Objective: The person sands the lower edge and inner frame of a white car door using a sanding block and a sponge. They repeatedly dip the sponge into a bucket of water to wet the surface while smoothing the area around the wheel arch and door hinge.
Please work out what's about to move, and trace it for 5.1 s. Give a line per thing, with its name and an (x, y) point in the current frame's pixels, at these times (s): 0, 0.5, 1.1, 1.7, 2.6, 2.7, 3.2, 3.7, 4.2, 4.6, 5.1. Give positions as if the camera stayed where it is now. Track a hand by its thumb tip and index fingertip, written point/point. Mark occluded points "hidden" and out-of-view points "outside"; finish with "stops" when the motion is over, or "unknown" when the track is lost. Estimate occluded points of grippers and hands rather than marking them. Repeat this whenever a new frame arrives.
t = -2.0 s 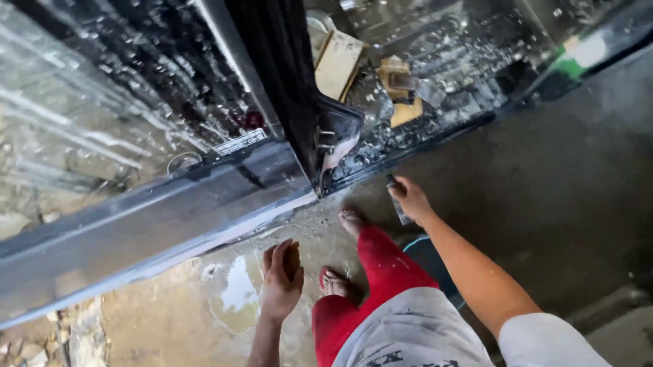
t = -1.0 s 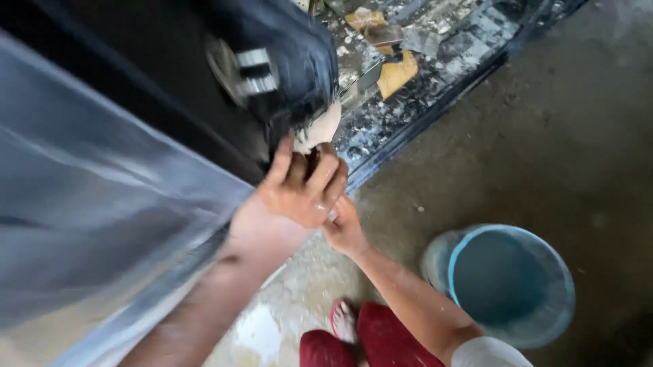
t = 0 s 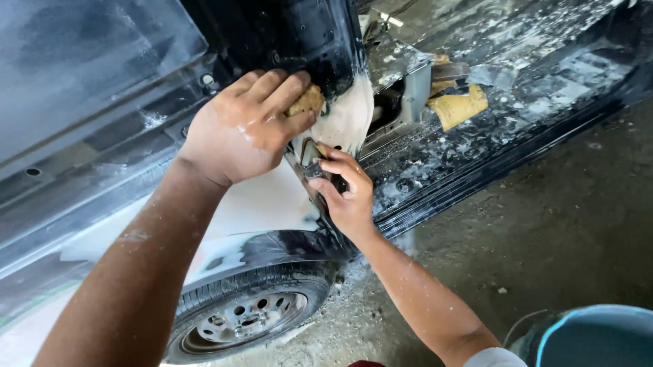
dark sanding block: (319, 166) (314, 159) (315, 159) (324, 175) (314, 161) (325, 180) (320, 147) (328, 135) (324, 142) (328, 136) (323, 158)
left hand: (296, 117)/(310, 112) (303, 111)/(314, 107) (304, 117)/(317, 109) (298, 116)/(316, 107) (301, 121)/(316, 109) (305, 117)/(317, 102) (311, 109)/(317, 104) (328, 104)/(322, 97) (324, 104)/(320, 102) (318, 105)/(322, 103) (316, 106)/(313, 104)
right hand: (312, 180)/(319, 165) (307, 173)/(312, 151) (305, 167)/(307, 146) (314, 181)/(315, 160) (314, 179)/(315, 159) (316, 182)/(319, 162) (320, 157)/(319, 140) (323, 135)/(319, 143) (322, 144)/(318, 137) (317, 132)/(317, 121) (316, 151)/(315, 138)

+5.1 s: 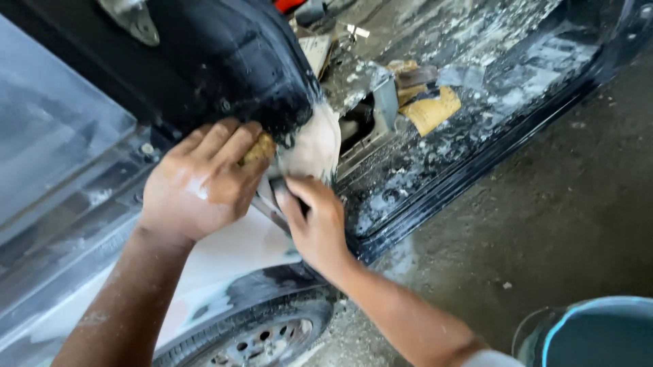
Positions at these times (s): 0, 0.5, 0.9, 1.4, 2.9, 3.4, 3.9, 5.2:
dark sanding block: (288, 194) (285, 184) (284, 169) (288, 175) (284, 175) (285, 170) (312, 217) (313, 211)
left hand: (263, 151)/(262, 148) (260, 151)/(264, 145) (264, 152)/(261, 142) (261, 153)/(262, 145) (260, 149)/(262, 148) (260, 153)/(256, 152) (260, 149)/(258, 150) (263, 136)/(262, 144)
right hand: (280, 189)/(277, 174) (278, 173)/(278, 174) (275, 166)/(273, 171) (276, 172)/(272, 158) (275, 176)/(273, 159) (274, 174)/(273, 156) (300, 221)/(297, 202) (308, 218)/(309, 200)

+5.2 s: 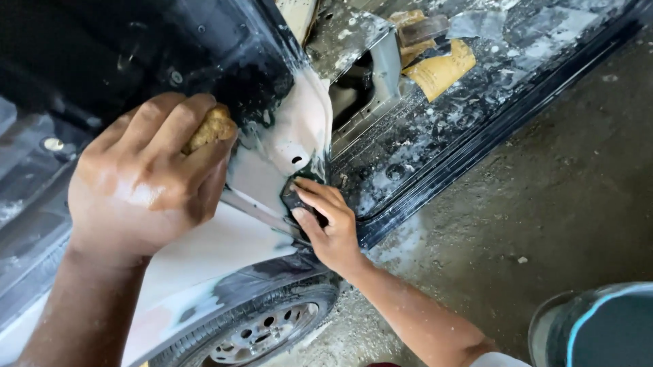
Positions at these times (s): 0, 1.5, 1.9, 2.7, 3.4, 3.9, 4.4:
dark sanding block: (302, 203) (303, 203) (297, 198) (289, 195) (292, 202) (286, 194) (279, 197)
left hand: (214, 122)/(215, 133) (225, 128)/(222, 127) stops
right hand: (296, 211)/(296, 191) (301, 209)/(299, 187) (297, 213)/(294, 189) (291, 210)/(289, 185) (288, 208)/(286, 185) (292, 204)/(291, 181) (286, 202)/(284, 181)

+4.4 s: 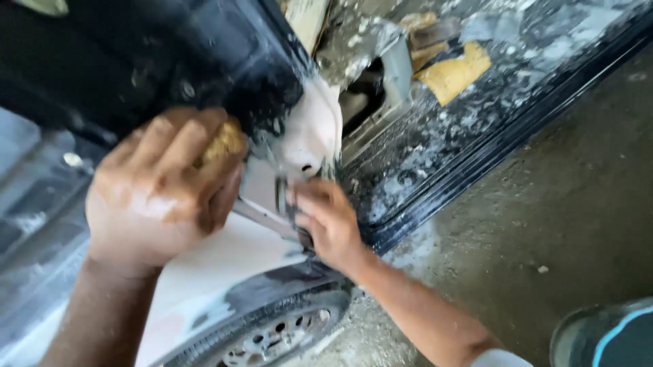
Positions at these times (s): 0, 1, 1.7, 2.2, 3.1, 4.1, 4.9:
dark sanding block: (289, 203) (302, 203) (288, 176) (310, 182) (314, 183) (316, 169) (296, 159)
left hand: (234, 139)/(231, 136) (226, 140)/(222, 146) (221, 145)/(220, 151) (221, 149)/(218, 154) (228, 156)/(211, 166) (231, 158)/(214, 157) (231, 159)/(218, 150)
right hand: (296, 208)/(293, 187) (303, 216)/(299, 194) (300, 195)/(293, 180) (309, 196)/(304, 184) (301, 190)/(301, 178) (299, 180)/(298, 173) (304, 184)/(264, 166)

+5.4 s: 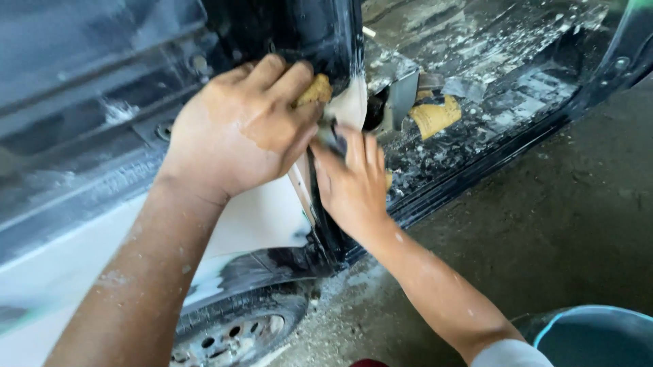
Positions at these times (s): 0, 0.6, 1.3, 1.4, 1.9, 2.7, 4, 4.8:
dark sanding block: (333, 137) (332, 137) (334, 117) (345, 111) (333, 129) (330, 145) (337, 127) (340, 122)
left hand: (317, 126)/(298, 116) (316, 124)/(299, 115) (317, 126)/(305, 110) (316, 125)/(305, 110) (316, 125)/(302, 109) (319, 121)/(305, 111) (319, 127)/(309, 109) (325, 95)/(323, 96)
right hand: (325, 162)/(315, 145) (319, 151)/(316, 138) (319, 140)/(323, 125) (324, 136)/(328, 120) (320, 151)/(319, 137) (323, 159)/(312, 136) (323, 149)/(319, 132) (321, 148)/(317, 129)

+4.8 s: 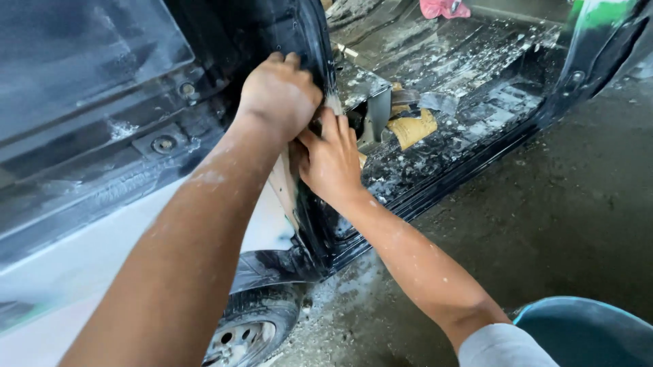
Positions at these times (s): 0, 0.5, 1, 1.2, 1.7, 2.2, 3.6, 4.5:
dark sanding block: (315, 126) (315, 121) (311, 120) (304, 137) (307, 145) (357, 149) (311, 132) (318, 133)
left hand: (302, 103)/(301, 104) (294, 104)/(298, 98) (300, 86)/(301, 84) (296, 86)/(299, 84) (296, 84)/(299, 83) (289, 86)/(296, 83) (290, 94)/(298, 90) (289, 96)/(299, 85)
right hand: (299, 151)/(295, 133) (303, 152)/(293, 134) (301, 152)/(293, 129) (299, 153)/(291, 131) (304, 163)/(296, 142) (351, 159)/(355, 137) (322, 147)/(316, 130) (328, 152)/(325, 134)

